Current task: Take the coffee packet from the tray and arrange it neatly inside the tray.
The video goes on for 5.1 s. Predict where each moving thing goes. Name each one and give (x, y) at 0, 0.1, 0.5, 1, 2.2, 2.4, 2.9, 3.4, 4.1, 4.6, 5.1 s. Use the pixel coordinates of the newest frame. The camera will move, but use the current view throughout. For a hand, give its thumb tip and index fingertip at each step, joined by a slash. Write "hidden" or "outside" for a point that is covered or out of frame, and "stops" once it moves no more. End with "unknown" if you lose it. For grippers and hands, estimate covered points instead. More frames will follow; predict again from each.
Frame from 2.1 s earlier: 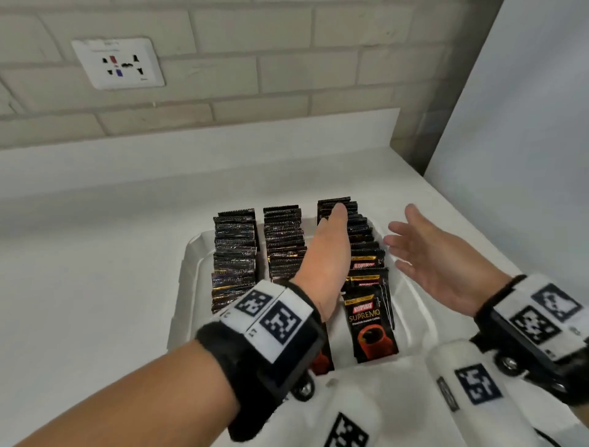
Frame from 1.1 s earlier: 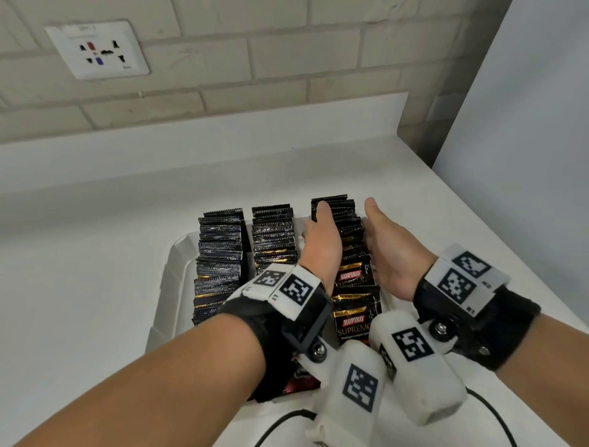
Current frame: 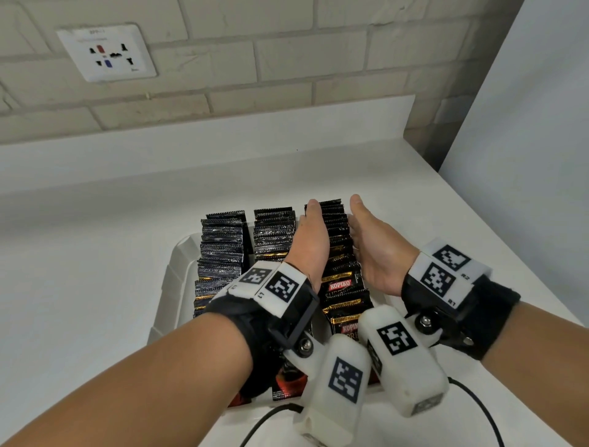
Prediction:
black Kopiko coffee packet: (289, 376) (289, 376) (289, 376) (289, 376) (289, 376) (289, 376) (289, 376) (289, 376) (289, 376) (289, 376) (275, 389)
row of black coffee packets: (340, 271) (340, 272) (339, 285) (336, 273) (344, 281) (347, 281) (343, 277) (339, 273) (322, 288) stops
right hand: (348, 198)/(320, 219) (357, 198)/(331, 213) (360, 321)/(355, 341) (346, 348)/(328, 361) (360, 243)/(334, 258) (357, 241)/(330, 265) (359, 195)/(350, 218) (338, 192)/(315, 221) (379, 158)/(360, 182) (339, 370)/(368, 381) (272, 394)/(282, 416)

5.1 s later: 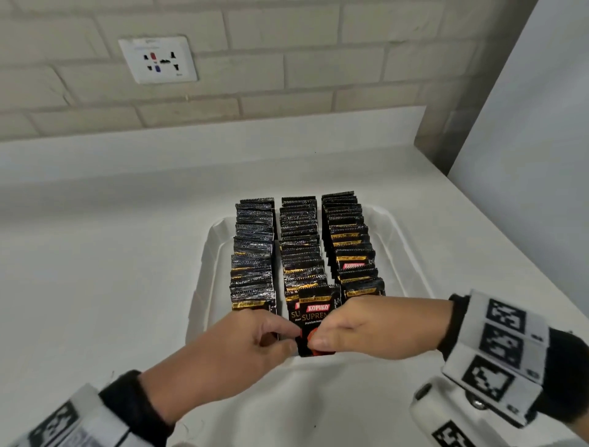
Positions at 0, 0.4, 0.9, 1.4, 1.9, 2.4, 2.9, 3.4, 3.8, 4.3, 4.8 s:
black Kopiko coffee packet: (318, 320) (319, 324) (320, 323) (359, 315) (374, 314) (378, 307) (384, 315) (380, 315) (369, 315) stops
left hand: (304, 343)/(318, 339) (298, 324)/(323, 316) (305, 323)/(320, 313) (304, 321)/(333, 314) (312, 323)/(340, 324) (378, 311)/(398, 315) (383, 315)/(393, 319) (373, 308)/(388, 302) (292, 274)/(305, 249) (252, 348)/(263, 335) (302, 346)/(309, 351)
right hand: (306, 340)/(313, 362) (327, 286)/(321, 276) (324, 294)/(318, 279) (369, 295)/(363, 285) (376, 282)/(367, 276) (377, 259)/(372, 243) (369, 272)/(373, 256) (367, 265)/(354, 260) (449, 277)/(391, 239) (404, 359)/(389, 359) (395, 388)/(359, 351)

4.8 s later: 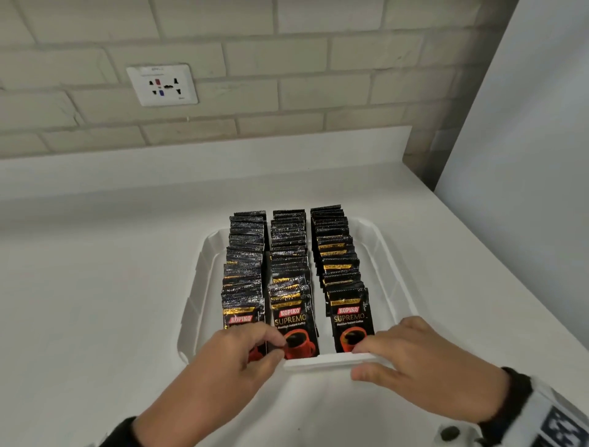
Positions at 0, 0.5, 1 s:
white plastic tray: (297, 291) (299, 287) (300, 264)
left hand: (286, 348)/(291, 352) (210, 354)/(221, 348) (221, 324)/(234, 312)
right hand: (366, 382)/(342, 355) (386, 359)/(364, 340) (378, 317)/(362, 302)

